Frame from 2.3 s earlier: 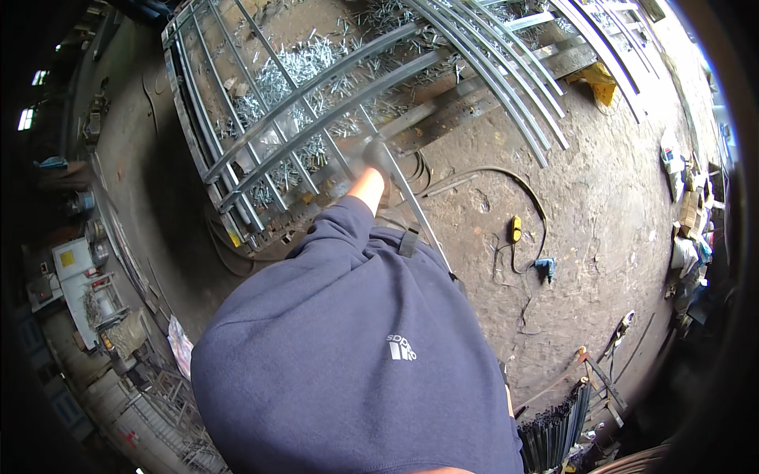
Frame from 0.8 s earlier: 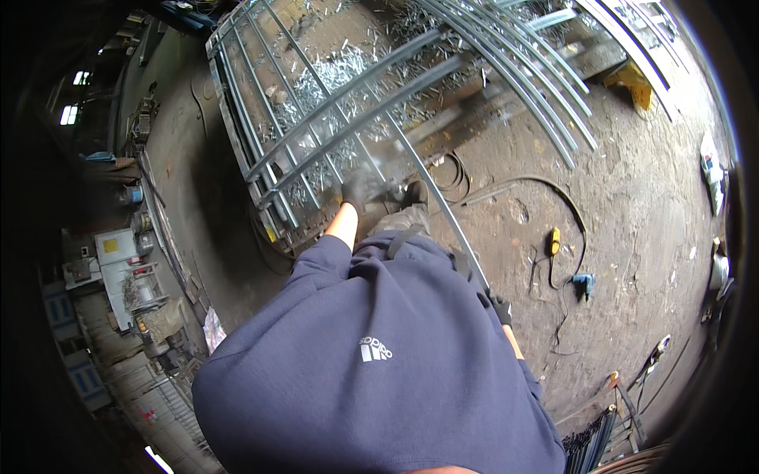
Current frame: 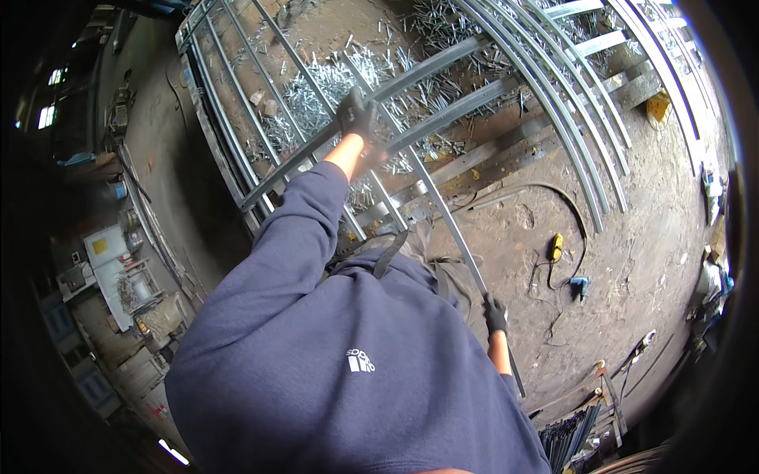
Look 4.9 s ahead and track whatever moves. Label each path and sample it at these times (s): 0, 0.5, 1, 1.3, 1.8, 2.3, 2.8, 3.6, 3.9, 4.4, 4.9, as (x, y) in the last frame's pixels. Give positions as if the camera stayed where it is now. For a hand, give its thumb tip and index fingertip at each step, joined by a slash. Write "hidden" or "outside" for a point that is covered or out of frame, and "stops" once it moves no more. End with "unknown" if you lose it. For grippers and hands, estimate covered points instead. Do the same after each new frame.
galvanized square steel tube: (433, 196) (386, 119) (350, 66) (345, 55) (343, 54) (338, 51) (338, 47) (343, 58) (357, 76) stops
galvanized square steel tube: (524, 69) (524, 69) (524, 69) (524, 69) (524, 69) (524, 69) (524, 69) (524, 69) (479, 26) (492, 73) (521, 134)
left hand: (375, 101)/(356, 88) (368, 78)/(359, 84) (372, 79)/(366, 86) (371, 80)/(366, 85) (370, 81)/(365, 88) (370, 82)/(367, 87) (368, 79)/(360, 83) (368, 64)/(356, 63) (336, 95)/(326, 87) (426, 224)/(422, 209) (559, 260)/(565, 255)
right hand: (486, 293)/(483, 301) (480, 309)/(490, 308) (453, 234)/(454, 231) (462, 247)/(460, 250) (455, 231)/(455, 245) (453, 229)/(454, 243) (450, 228)/(451, 238) (525, 253)/(529, 250) (579, 213)/(592, 208) (552, 247)/(541, 248) (570, 313)/(552, 317)

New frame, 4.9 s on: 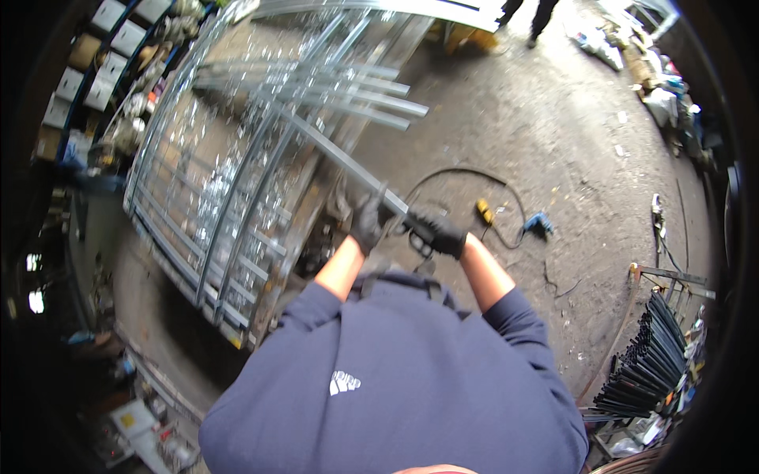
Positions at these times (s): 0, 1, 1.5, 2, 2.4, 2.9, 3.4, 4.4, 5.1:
galvanized square steel tube: (326, 145) (325, 175) (397, 251) (403, 265) (401, 256) (417, 253) (367, 225) (220, 146) (218, 145)
left hand: (380, 190)/(388, 185) (341, 184)/(349, 189) (386, 233)/(396, 243) (322, 201)/(328, 200) (323, 202)/(331, 203) (304, 270)/(307, 271) (284, 264)/(289, 263) (254, 156)/(252, 165) (253, 160)/(252, 165)
right hand: (414, 214)/(404, 232) (444, 285)/(447, 292) (484, 305)/(485, 321) (493, 298)/(494, 310) (515, 312)/(517, 320) (477, 279)/(484, 291) (468, 275)/(476, 287) (364, 224)/(367, 227) (354, 219)/(358, 223)

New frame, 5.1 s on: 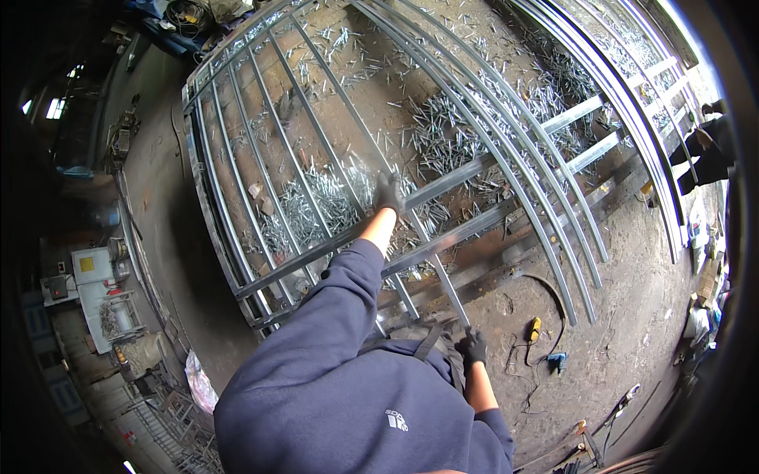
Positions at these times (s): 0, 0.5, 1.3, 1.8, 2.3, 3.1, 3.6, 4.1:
galvanized square steel tube: (471, 122) (471, 122) (522, 208) (539, 369) (521, 376) (516, 352) (521, 346) (500, 303)
left hand: (395, 175)/(388, 174) (407, 176)/(391, 176) (459, 288)/(460, 281) (513, 305)/(520, 308) (480, 262)/(483, 268) (466, 267)/(467, 263) (439, 294)/(438, 287) (434, 234)/(429, 224)
right hand: (466, 328)/(465, 330) (456, 301)/(453, 306) (538, 313)/(536, 313) (537, 427)/(537, 430) (523, 429)/(520, 432) (527, 404)/(522, 408) (531, 396)/(528, 403) (529, 393)/(526, 399)

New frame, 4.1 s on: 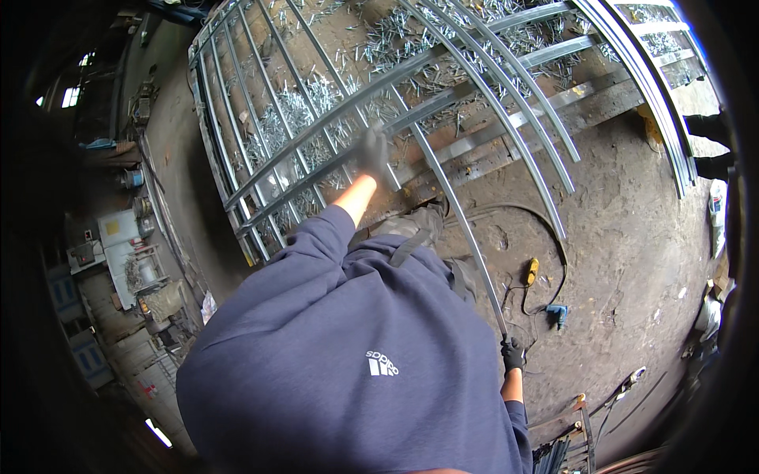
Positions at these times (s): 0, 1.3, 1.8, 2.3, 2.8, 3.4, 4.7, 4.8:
galvanized square steel tube: (457, 207) (366, 52) (366, 54) (377, 70) (353, 42) stops
galvanized square steel tube: (479, 83) (479, 83) (479, 83) (479, 83) (450, 62) (445, 70) (501, 247) (501, 248)
left hand: (382, 133)/(379, 124) (381, 65)/(383, 68) (380, 67)/(383, 70) (383, 70)/(377, 67) (420, 150)/(411, 132) (536, 197)/(543, 197) (487, 173)/(491, 178) (485, 172)/(489, 178)
right hand: (506, 334)/(502, 340) (470, 241)/(464, 249) (468, 241)/(464, 249) (449, 208)/(450, 209) (540, 220)/(554, 214) (548, 265)/(535, 257) (536, 389)/(531, 397) (536, 389)/(532, 396)

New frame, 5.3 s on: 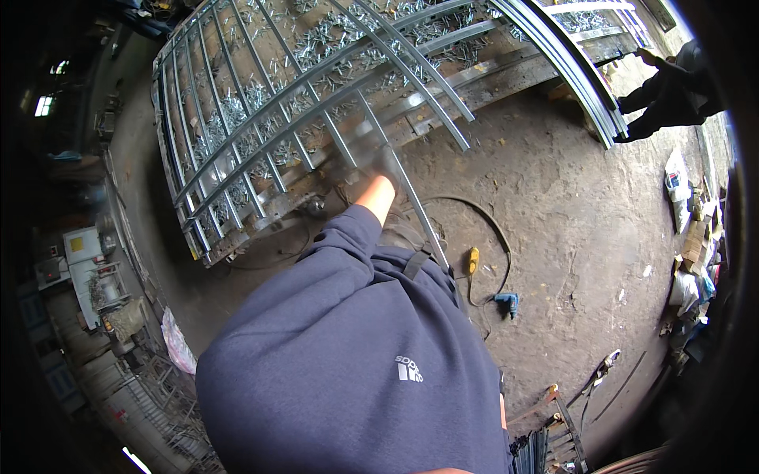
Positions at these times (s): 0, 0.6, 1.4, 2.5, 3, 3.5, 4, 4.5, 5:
galvanized square steel tube: (431, 235) (426, 216) (328, 49) (316, 35) (314, 33) (307, 25) stops
galvanized square steel tube: (385, 47) (385, 47) (385, 47) (385, 47) (385, 47) (385, 47) (364, 27) (447, 170) (464, 214)
left hand: (384, 143)/(389, 147) (345, 166)/(351, 172) (356, 156)/(352, 175) (342, 65)/(325, 57) (336, 58)/(322, 54) (332, 49)/(319, 46) (366, 113)/(362, 105) (442, 153)/(448, 163) (429, 136)/(434, 142)
right hand: (482, 362)/(479, 368) (473, 313)/(472, 324) (424, 207)/(419, 214) (412, 184)/(408, 193) (405, 174)/(401, 182) (439, 142)/(440, 138) (447, 133)/(467, 123) (504, 317)/(504, 317) (507, 357)/(506, 360)

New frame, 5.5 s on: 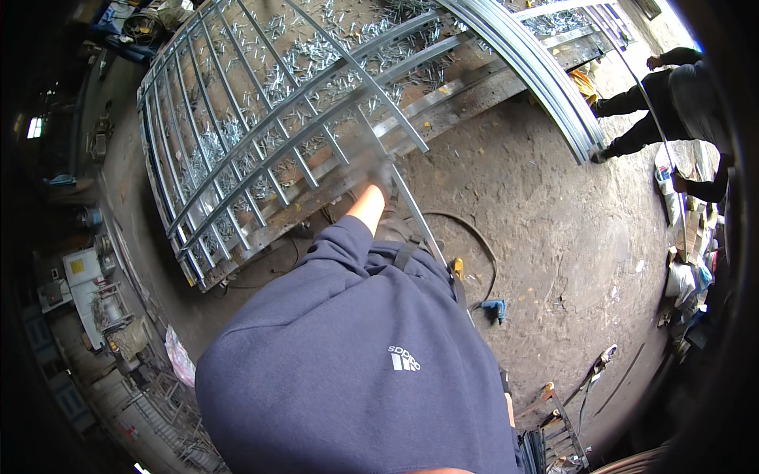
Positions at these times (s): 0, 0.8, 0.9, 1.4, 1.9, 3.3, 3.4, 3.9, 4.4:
galvanized square steel tube: (429, 239) (423, 239) (429, 246) (429, 252) (414, 224) (343, 99) (329, 80) (314, 60) (311, 56)
left hand: (390, 155)/(393, 157) (381, 163)/(386, 161) (381, 165)/(382, 163) (399, 175)/(400, 184) (403, 186)/(408, 194) (351, 114)/(334, 101) (342, 96)/(323, 87) (331, 73)/(331, 77) (335, 80)/(334, 81)
right hand: (486, 363)/(483, 370) (474, 335)/(475, 336) (480, 333)/(481, 335) (480, 326)/(480, 330) (469, 299)/(468, 305) (427, 225)/(431, 230) (411, 202)/(414, 207) (403, 186)/(406, 197) (404, 186)/(406, 196)

